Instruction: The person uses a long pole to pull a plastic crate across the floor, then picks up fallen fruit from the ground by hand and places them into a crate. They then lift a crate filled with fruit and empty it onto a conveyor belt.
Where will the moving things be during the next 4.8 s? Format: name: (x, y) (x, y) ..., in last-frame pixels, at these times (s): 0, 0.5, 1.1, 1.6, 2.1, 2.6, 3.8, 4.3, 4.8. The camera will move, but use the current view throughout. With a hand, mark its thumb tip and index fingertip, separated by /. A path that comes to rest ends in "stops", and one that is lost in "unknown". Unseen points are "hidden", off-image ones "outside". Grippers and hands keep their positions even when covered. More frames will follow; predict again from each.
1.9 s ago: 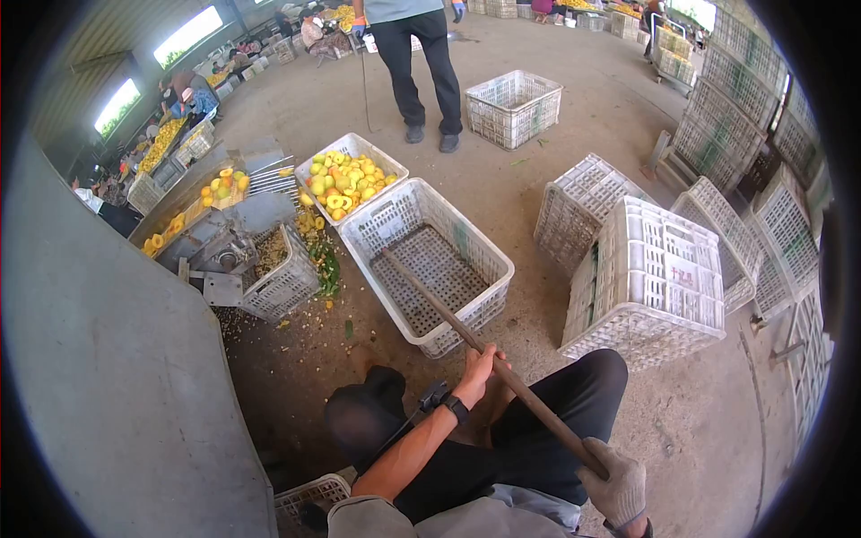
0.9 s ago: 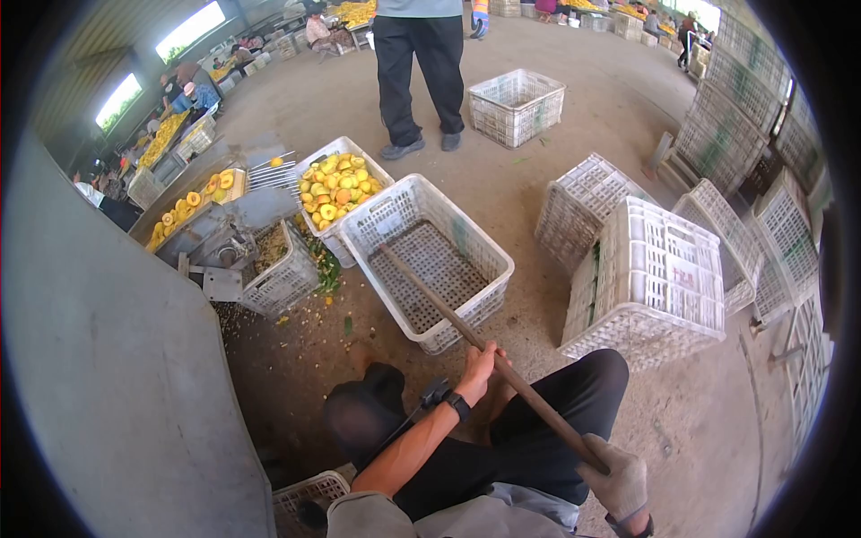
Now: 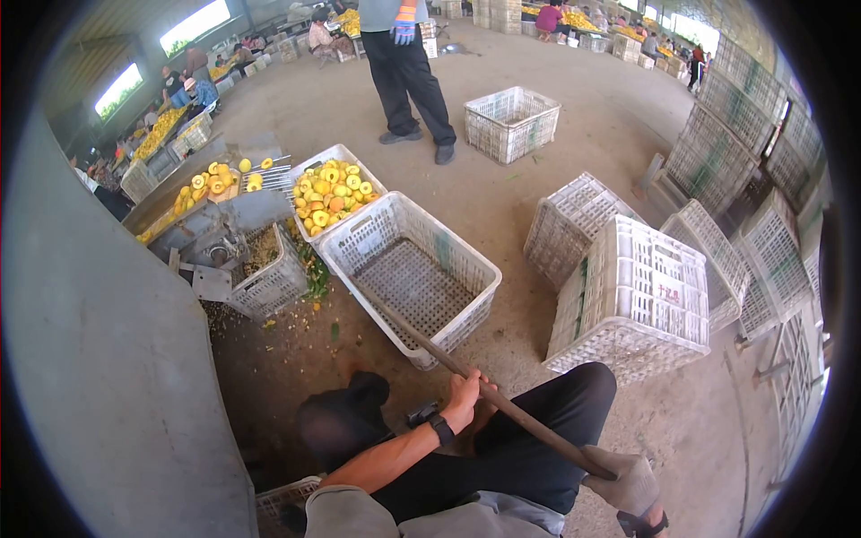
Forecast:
long wooden pole: (482, 386) (476, 376) (479, 371) stops
left hand: (477, 368)/(482, 376) (470, 359)/(473, 366) (480, 356)/(485, 362) stops
right hand: (586, 486)/(590, 453) (578, 477)/(581, 447) (588, 468)/(593, 438) (573, 475)/(579, 445) stops

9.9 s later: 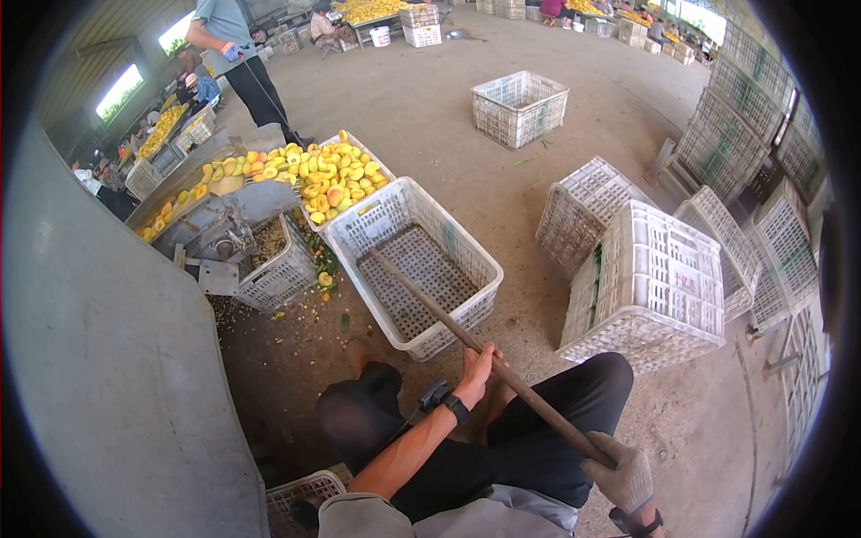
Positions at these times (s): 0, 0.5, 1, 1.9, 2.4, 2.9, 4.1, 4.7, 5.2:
long wooden pole: (491, 360) (486, 357) (471, 328) (382, 231) (378, 216) (425, 254) (590, 291) (587, 350) (575, 403)
white plastic crate: (414, 266) (408, 262) (390, 244) (352, 194) (342, 192) (353, 190) stops
left hand: (492, 341)/(498, 355) (483, 335)/(487, 342) (487, 323)/(492, 331) (425, 299)/(456, 291) (420, 306)/(458, 301) (461, 313)/(487, 324) (476, 323)/(482, 323) (476, 342)/(477, 343) (577, 311)/(571, 308)
right hand: (588, 469)/(596, 439) (581, 459)/(588, 432) (548, 412)/(551, 381) (411, 261)/(411, 250) (404, 241)/(399, 231) (484, 333)/(484, 302) (742, 383)/(745, 366) (696, 444)/(703, 426) (656, 510)/(662, 507)

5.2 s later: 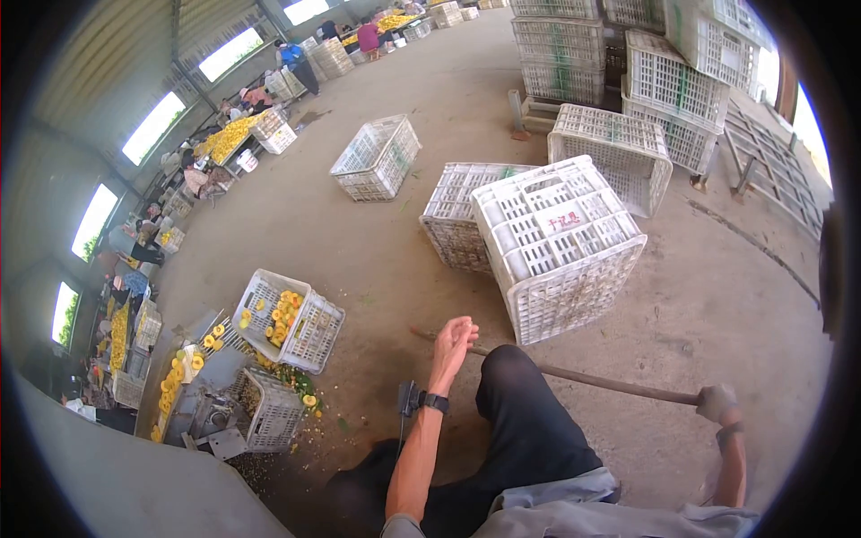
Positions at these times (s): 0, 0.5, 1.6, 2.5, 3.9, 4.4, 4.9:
long wooden pole: (562, 373) (520, 370) stops
white crate with red lettering: (558, 245) (560, 243) (504, 261) (309, 329) (356, 377) stops
white crate with green stripe: (464, 213) (464, 213) (464, 213) (464, 213) (464, 213) (432, 205) (438, 195)
left hand: (469, 322)/(470, 320) (518, 264)/(496, 257) (421, 311)/(406, 301) (272, 409)/(248, 398) (455, 425)/(455, 411) (394, 401)/(386, 390) (364, 460)/(362, 451)
right hand: (699, 409)/(703, 402) (696, 355)/(703, 331) (557, 243)/(556, 220) (384, 321)/(377, 285) (407, 315)/(383, 295) (447, 240)/(428, 218) (613, 360)/(609, 347)

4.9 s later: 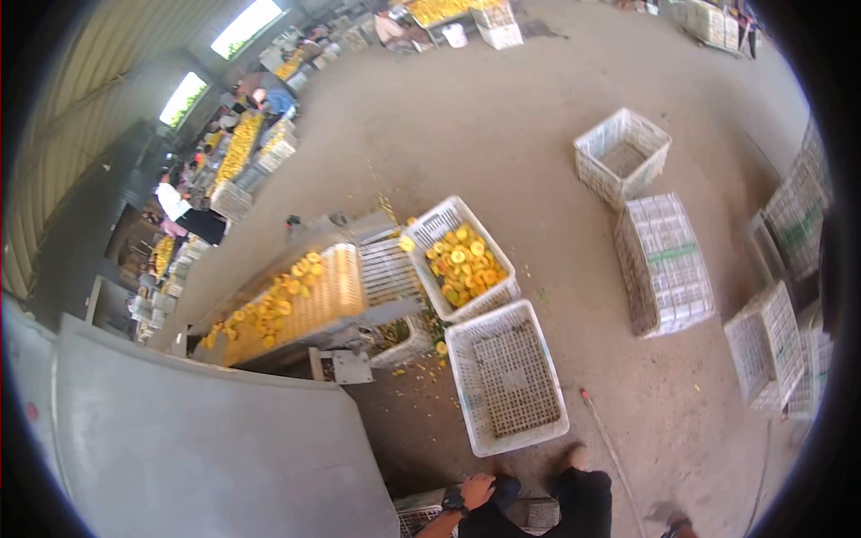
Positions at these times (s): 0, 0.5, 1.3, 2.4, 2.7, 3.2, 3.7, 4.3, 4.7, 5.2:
left hand: (496, 486)/(496, 477) (506, 529)/(502, 523) (567, 346)/(557, 363) (518, 197)/(520, 210) (465, 173)/(470, 180) (357, 147)/(363, 152) (413, 158)/(420, 159) (397, 204)/(403, 206) (395, 213)/(390, 221) (391, 210)/(383, 214)
right hand: (640, 520)/(647, 506) (676, 515)/(679, 505) (747, 271)/(745, 271) (594, 87)/(596, 89) (510, 65)/(512, 67) (395, 73)/(397, 76) (330, 138)/(331, 141) (353, 203)/(353, 207) (378, 225)/(377, 229) (380, 237)/(377, 241)

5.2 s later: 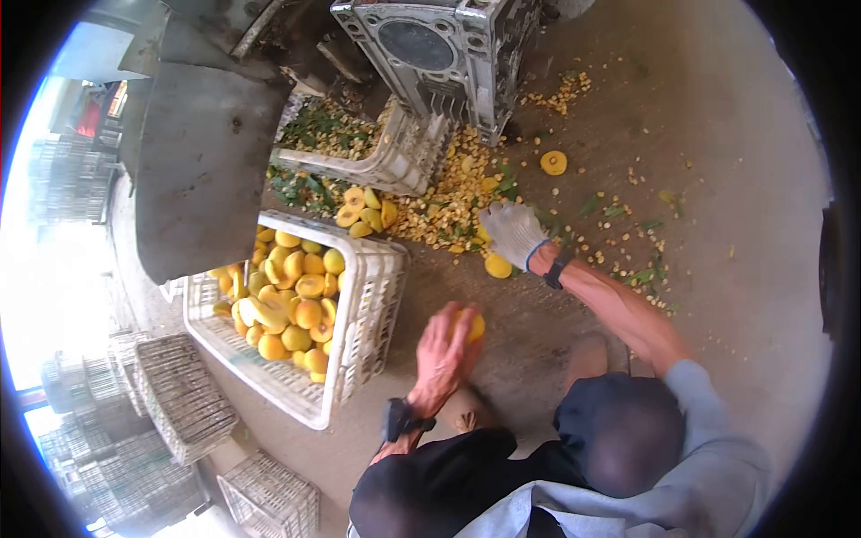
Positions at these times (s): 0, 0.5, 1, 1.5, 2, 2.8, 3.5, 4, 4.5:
greenish-yellow peach half: (486, 231) (449, 250) hidden hidden hidden hidden hidden hidden hidden
left hand: (473, 335)/(471, 307) (329, 349)/(322, 343) (330, 348)/(334, 357) stops
right hand: (499, 236)/(493, 219) (456, 272)/(454, 240) (531, 187)/(525, 165) (496, 267)/(491, 254) (495, 270)/(476, 257) (391, 244)/(377, 223) (364, 217)/(348, 197) (410, 228)/(407, 221) (350, 274)/(335, 234)

